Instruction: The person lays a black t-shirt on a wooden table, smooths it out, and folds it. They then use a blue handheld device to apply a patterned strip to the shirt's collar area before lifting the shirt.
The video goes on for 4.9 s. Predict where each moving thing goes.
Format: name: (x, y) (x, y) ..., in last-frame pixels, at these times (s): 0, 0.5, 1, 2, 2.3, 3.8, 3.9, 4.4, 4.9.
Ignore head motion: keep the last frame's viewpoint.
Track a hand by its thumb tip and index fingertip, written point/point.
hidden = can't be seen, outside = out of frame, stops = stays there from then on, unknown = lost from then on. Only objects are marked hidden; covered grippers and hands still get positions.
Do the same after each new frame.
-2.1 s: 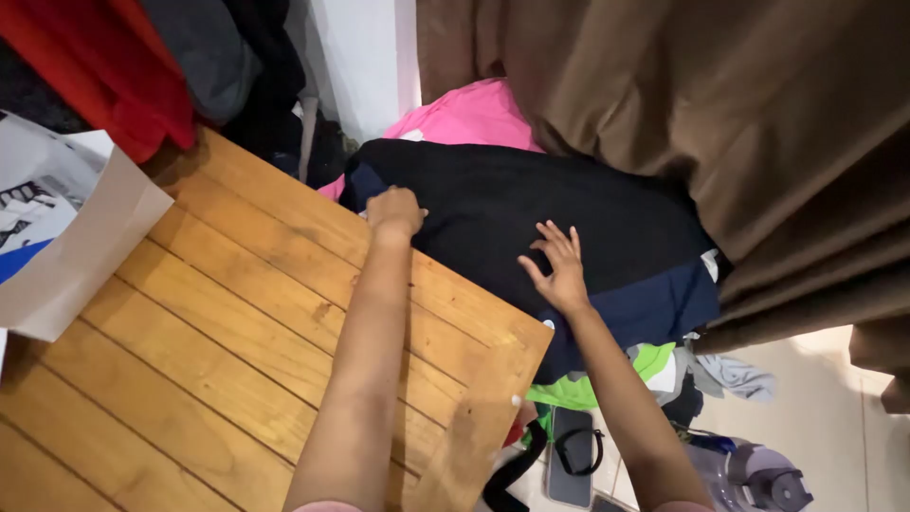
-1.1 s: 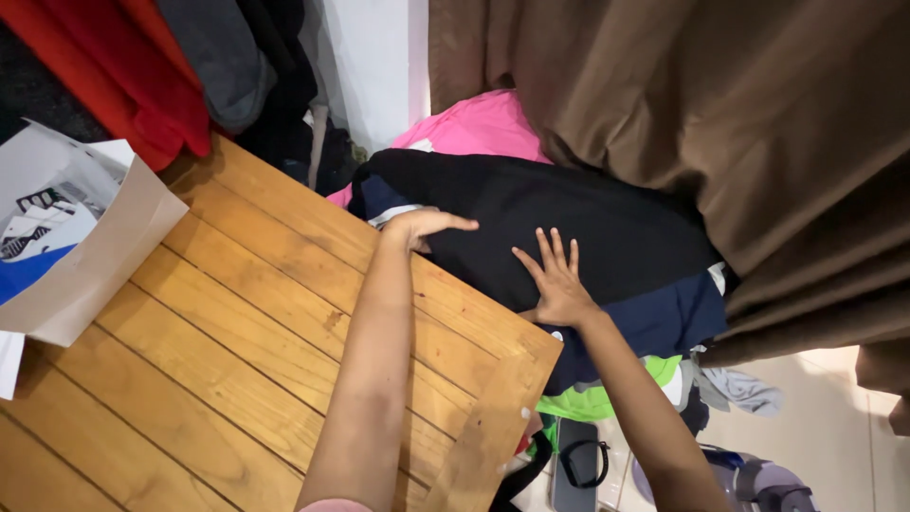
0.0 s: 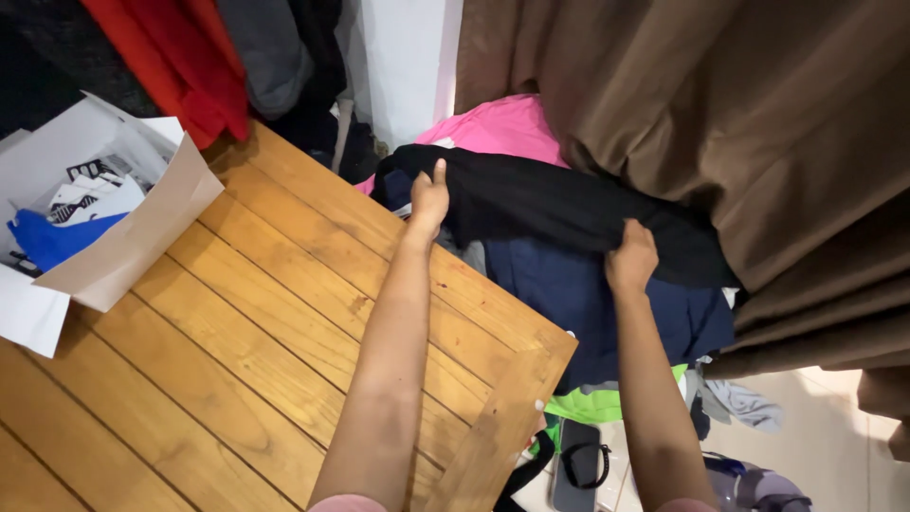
black t-shirt with printed graphic: (562, 210) (561, 213) (517, 233) (432, 314) (426, 315) (435, 299) (436, 296) (395, 317) (321, 370)
left hand: (441, 158)/(441, 169) (408, 143)/(410, 152) (317, 139)/(323, 144) (196, 260)/(181, 269) (232, 224)/(227, 225) (274, 191)/(269, 193) (275, 192)/(268, 193) (216, 243)/(207, 251) (45, 374)/(36, 384)
right hand: (627, 237)/(622, 226) (613, 229)/(607, 220) (552, 274)/(541, 252) (349, 463)/(354, 432) (358, 458)/(348, 426) (447, 210)/(446, 199) (445, 203)/(443, 200) (421, 202)/(414, 201) (238, 348)/(275, 345)

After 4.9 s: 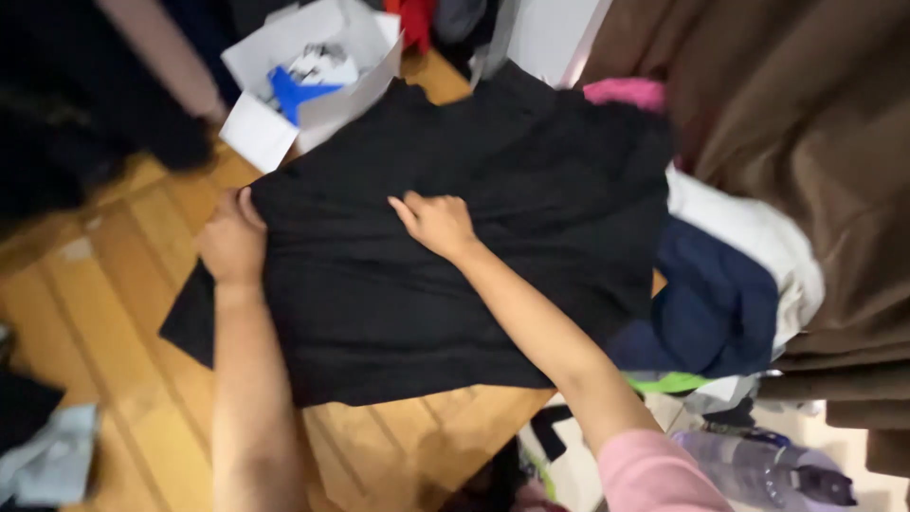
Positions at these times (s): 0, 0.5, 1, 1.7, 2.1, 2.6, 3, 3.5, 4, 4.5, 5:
black t-shirt with printed graphic: (441, 249) (395, 279) (393, 292) (409, 290) (403, 303) (402, 326) (386, 336) (368, 339) (364, 340) (330, 337) (329, 330)
left hand: (249, 190)/(238, 197) (208, 232)/(196, 239) (292, 204)/(298, 182) (398, 167)/(381, 163) (395, 207)/(383, 196) (360, 243)/(348, 233) (254, 274)/(250, 257) (160, 274)/(147, 261) (109, 267)/(100, 269) (22, 334)/outside (133, 277)/(70, 258)
right hand: (394, 204)/(416, 214) (353, 215)/(373, 226) (442, 149)/(443, 148) (497, 133)/(498, 121) (500, 140)/(500, 131) (492, 165)/(494, 152) (461, 185)/(469, 165) (439, 160)/(452, 144) (467, 144)/(472, 137) (402, 153)/(405, 136) (390, 150)/(396, 131)

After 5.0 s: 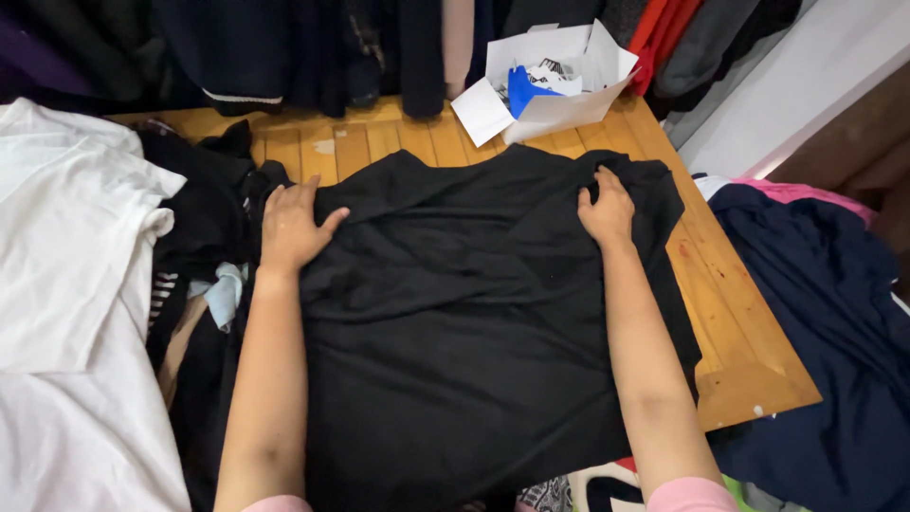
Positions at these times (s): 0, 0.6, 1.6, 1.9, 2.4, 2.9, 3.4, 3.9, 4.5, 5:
black t-shirt with printed graphic: (462, 324) (455, 321) (444, 317) (437, 311) (440, 308) (459, 309) (450, 309) (442, 314) (443, 326) (426, 327)
left hand: (347, 209)/(315, 176) (298, 183)/(290, 187) (272, 219)/(269, 188) (248, 204)/(250, 189) (257, 193)/(256, 196) (336, 183)/(322, 176) (326, 159)/(308, 142) (342, 218)/(323, 183) (299, 239)/(260, 202) (238, 185)/(229, 204)
right hand: (582, 189)/(594, 175) (568, 191)/(581, 174) (548, 165)/(547, 160) (568, 165)/(563, 163) (595, 178)/(591, 185) (511, 167)/(527, 158) (499, 162)/(515, 143) (476, 181)/(490, 139) (539, 170)/(543, 170) (576, 175)/(574, 180)

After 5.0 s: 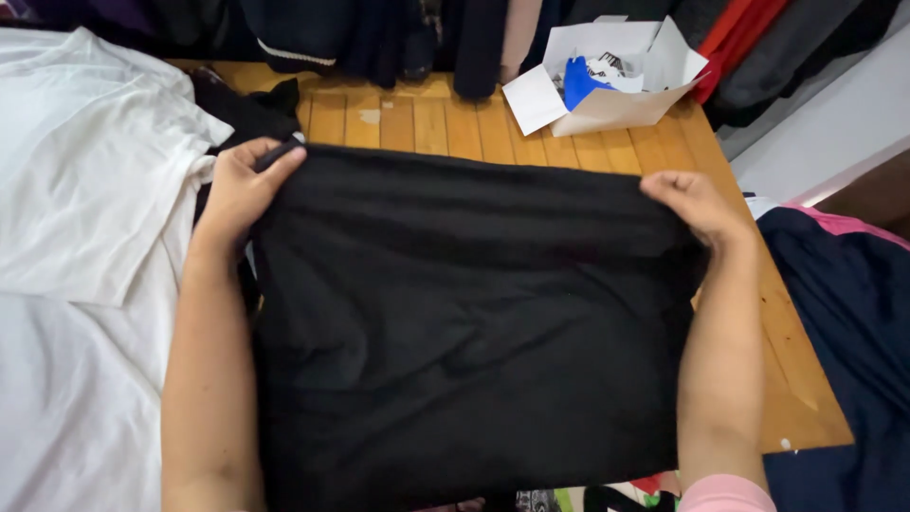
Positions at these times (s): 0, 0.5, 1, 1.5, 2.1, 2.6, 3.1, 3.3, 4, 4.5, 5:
black t-shirt with printed graphic: (469, 320) (477, 336) (475, 337) (476, 350) (469, 302) (453, 76) (458, 171) (457, 195) (459, 258) (469, 267) (463, 274)
left hand: (302, 152)/(292, 170) (297, 207)/(300, 186) (314, 209)/(319, 191) (345, 308)/(335, 240) (300, 163)/(304, 118) (205, 24)/outside (276, 191)/(284, 160) (313, 252)/(314, 208) (308, 268)/(287, 291) (423, 183)/(415, 158) (416, 207)/(390, 224)
right hand: (643, 184)/(637, 189) (657, 211)/(644, 209) (635, 199)/(628, 188) (606, 297)/(603, 241) (634, 165)/(634, 130) (791, 9)/outside (643, 188)/(629, 162) (615, 249)/(611, 205) (647, 283)/(635, 288) (527, 160)/(536, 138) (553, 171)/(560, 168)

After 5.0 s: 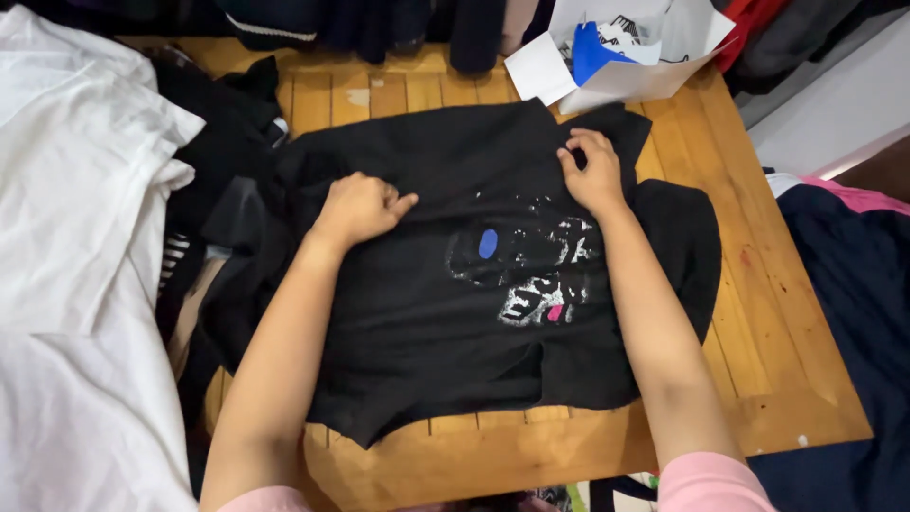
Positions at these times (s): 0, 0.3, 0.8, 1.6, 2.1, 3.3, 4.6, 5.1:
black t-shirt with printed graphic: (466, 267) (473, 299) (480, 302) (475, 296) (481, 301) (494, 302) (486, 280) (480, 283)
left hand: (414, 199)/(387, 218) (405, 275)/(386, 276) (376, 161)/(387, 158) (343, 171)/(345, 158) (391, 205)/(377, 184) (435, 186)/(440, 188) (381, 137)/(362, 125) (440, 229)/(426, 174)
right hand: (561, 152)/(568, 149) (574, 186)/(575, 194) (588, 156)/(580, 134) (692, 135)/(675, 136) (635, 152)/(655, 148) (710, 116)/(703, 126) (607, 133)/(613, 131) (654, 145)/(652, 149)

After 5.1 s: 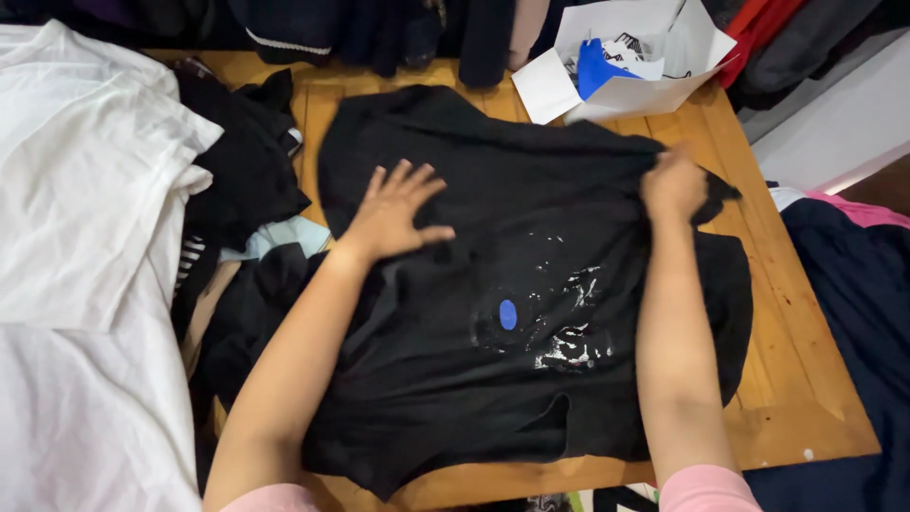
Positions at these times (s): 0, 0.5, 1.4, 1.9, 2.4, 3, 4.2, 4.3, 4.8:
black t-shirt with printed graphic: (491, 292) (496, 300) (547, 322) (550, 294) (540, 276) (557, 281) (578, 276) (578, 279) (588, 277)
left hand: (453, 237)/(440, 183) (348, 210)/(322, 187) (367, 258)/(342, 263) (308, 165)/(302, 164) (439, 211)/(413, 180) (360, 180)/(345, 184) (490, 203)/(449, 207) (501, 269)/(444, 257) (406, 255)/(360, 237)
right hand: (665, 157)/(662, 161) (619, 133)/(624, 130) (706, 241)/(737, 219) (600, 170)/(617, 149) (651, 159)/(662, 158) (722, 182)/(740, 182) (651, 165)/(662, 176) (654, 164)/(664, 176) (664, 173)/(675, 180)

